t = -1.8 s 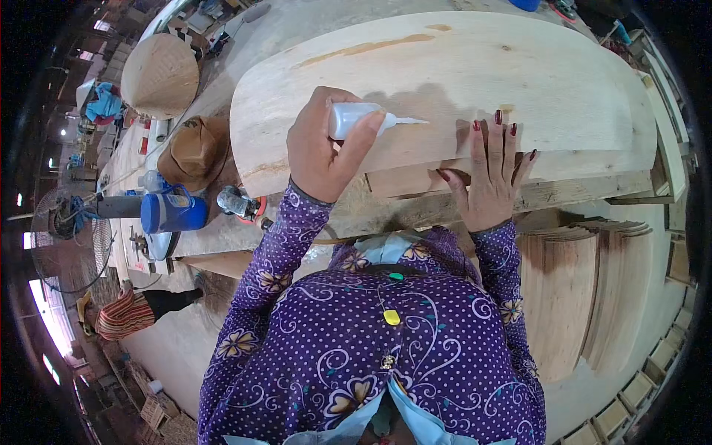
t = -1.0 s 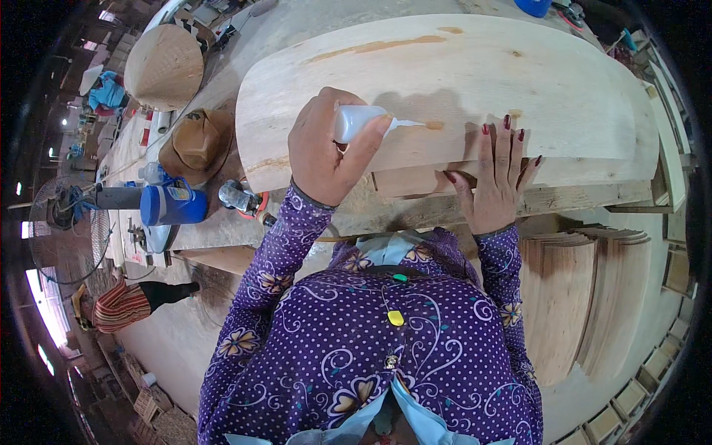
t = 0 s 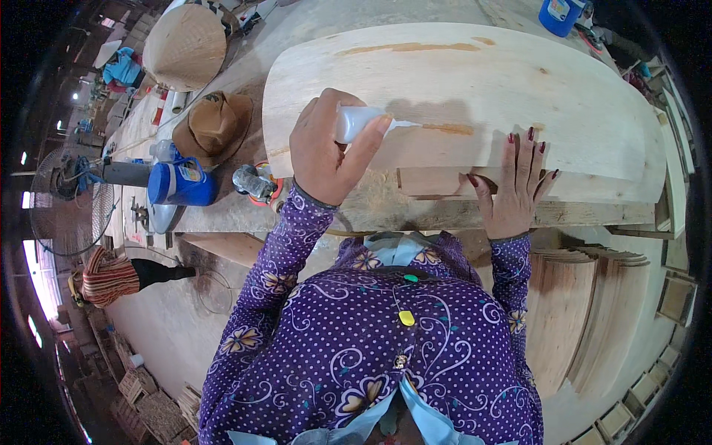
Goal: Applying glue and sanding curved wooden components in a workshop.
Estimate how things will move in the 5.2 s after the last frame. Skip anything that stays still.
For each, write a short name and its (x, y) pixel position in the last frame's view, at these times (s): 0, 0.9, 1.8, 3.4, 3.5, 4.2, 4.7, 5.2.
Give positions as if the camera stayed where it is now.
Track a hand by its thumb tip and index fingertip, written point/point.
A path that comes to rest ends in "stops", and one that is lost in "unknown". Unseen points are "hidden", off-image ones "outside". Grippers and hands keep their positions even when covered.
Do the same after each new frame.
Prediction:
white glue bottle with long nozzle: (363, 123) (329, 129) (302, 133) (251, 154) (240, 155) (231, 197) (244, 194) (244, 181)
left hand: (379, 121)/(356, 111) (346, 124)/(324, 118) (319, 128)/(297, 129) (257, 165)/(254, 149) (245, 165)/(241, 149) (240, 197)/(227, 194) (251, 196)/(242, 196) (253, 193)/(237, 175)
right hand: (478, 174)/(513, 137) (481, 173)/(514, 137) (480, 173)/(516, 137) (486, 174)/(514, 138) (488, 174)/(516, 139) (508, 173)/(528, 143) (509, 177)/(530, 144) (502, 179)/(523, 148)

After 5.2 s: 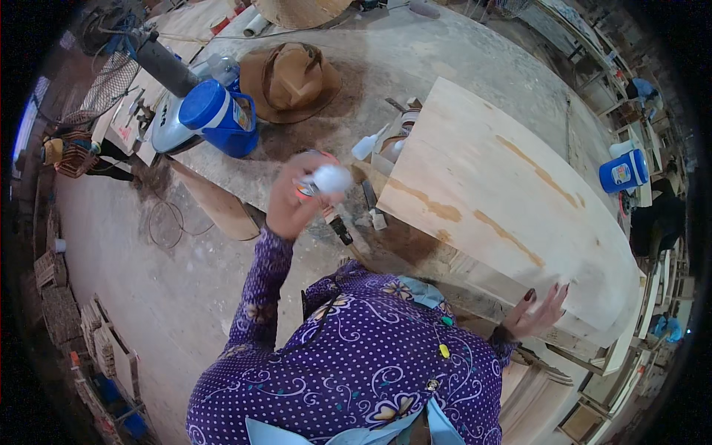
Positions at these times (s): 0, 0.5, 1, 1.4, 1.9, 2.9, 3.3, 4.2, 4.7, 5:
white glue bottle with long nozzle: (330, 179) (440, 283) (504, 285) (495, 287) stops
left hand: (334, 199)/(325, 167) (409, 277)/(427, 249) (411, 159)/(414, 158) (409, 154)/(410, 152) (391, 119)/(391, 115) (432, 148)/(428, 139) (411, 134)/(405, 125) (410, 138)/(410, 132) (385, 132)/(408, 125) (383, 147)/(423, 137)
right hand: (534, 297)/(557, 283) (432, 299)/(442, 251) (491, 289)/(508, 259) (482, 293)/(496, 263) stops

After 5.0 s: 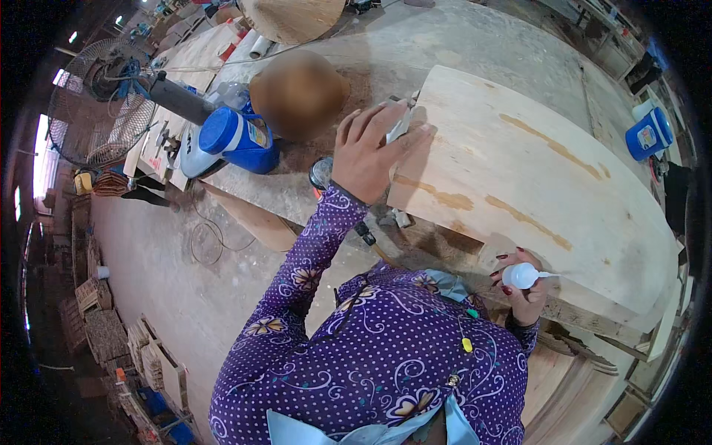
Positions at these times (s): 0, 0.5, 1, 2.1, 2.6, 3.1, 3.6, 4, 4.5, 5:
left hand: (387, 145)/(424, 129) (374, 139)/(413, 122) (374, 134)/(406, 117) (442, 178)/(443, 142) (461, 185)/(449, 143) (473, 196)/(469, 150) (463, 188)/(458, 147) (456, 187)/(457, 148) (474, 202)/(473, 161) (428, 205)/(426, 172)

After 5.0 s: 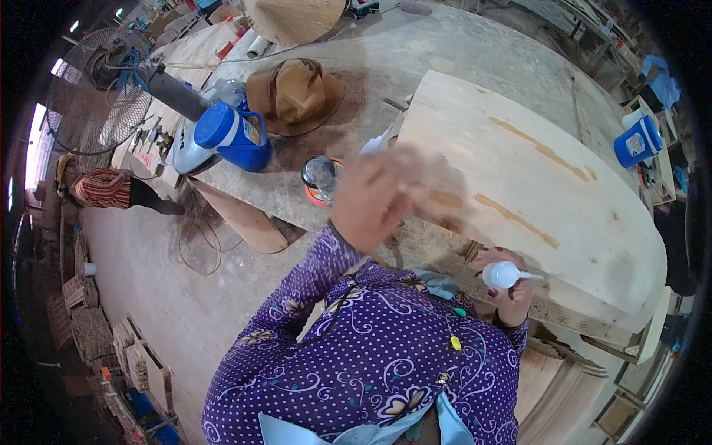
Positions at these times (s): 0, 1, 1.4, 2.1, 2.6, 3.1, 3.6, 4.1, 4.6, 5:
white glue bottle with long nozzle: (501, 275) (394, 141) (403, 138) (378, 131) (360, 129) (348, 124) (309, 132) (384, 170) hidden hidden
left hand: (419, 201)/(418, 170) (407, 133)/(392, 126) (419, 133)/(401, 125) (396, 124)/(375, 118) (374, 119)/(357, 115) (361, 116)/(345, 111) (300, 129)/(309, 127) (388, 182)/(372, 164) (380, 182)/(376, 159) (361, 190)/(356, 137)
right hand: (490, 281)/(496, 250) (466, 258)/(461, 246) (466, 258)/(459, 247) (464, 259)/(459, 246) (465, 259)/(460, 245) (465, 258)/(460, 245) (462, 259)/(457, 246) (469, 255)/(463, 245) (471, 253)/(465, 241) (458, 258)/(453, 245)

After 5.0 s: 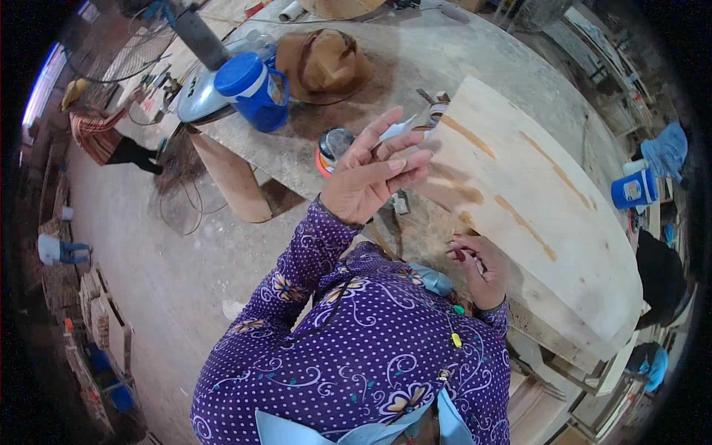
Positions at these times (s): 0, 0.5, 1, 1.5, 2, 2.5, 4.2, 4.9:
curved plywood panel: (553, 211) (553, 211) (553, 211) (553, 211) (553, 211) (553, 211) (582, 195) (629, 223)
left hand: (396, 165)/(397, 115) (431, 198)/(434, 142) (436, 206)/(439, 152) (445, 235)/(469, 200) (481, 286)/(502, 270) (520, 292)/(533, 276) (365, 42)/(371, 38) (401, 54)/(406, 26)
right hand: (466, 252)/(462, 238) (456, 210)/(458, 181) (457, 210)/(457, 196) (467, 250)/(473, 238) (487, 303)/(494, 292) (538, 324)/(541, 309) (650, 292)/(645, 285) (641, 359)/(647, 344)

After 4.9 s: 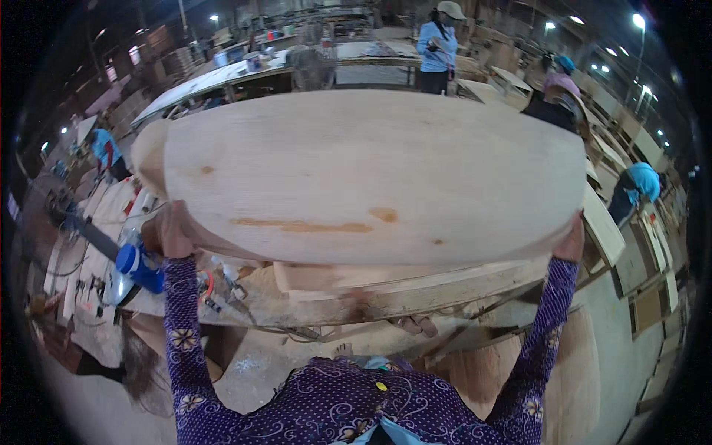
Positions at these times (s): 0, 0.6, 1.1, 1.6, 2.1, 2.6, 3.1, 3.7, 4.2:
curved plywood panel: (367, 178) (378, 285) (295, 324) (313, 376) (307, 366) (334, 369) (330, 379) (325, 380) (335, 375)
left hand: (180, 218)/(175, 201) (233, 274)/(236, 262) (182, 338)/(171, 310) (322, 377)/(315, 373) (312, 373)/(309, 369) (312, 384)/(315, 380) (289, 409)/(283, 408) (280, 377)/(273, 366) (250, 354)/(239, 343)
right hand: (577, 216)/(568, 201) (540, 330)/(533, 320) (436, 372)/(425, 373) (405, 399)/(406, 397) (386, 387)/(390, 373) (366, 376)/(373, 359) (365, 382)/(370, 366) (365, 386)/(373, 371) (363, 385)/(377, 365)

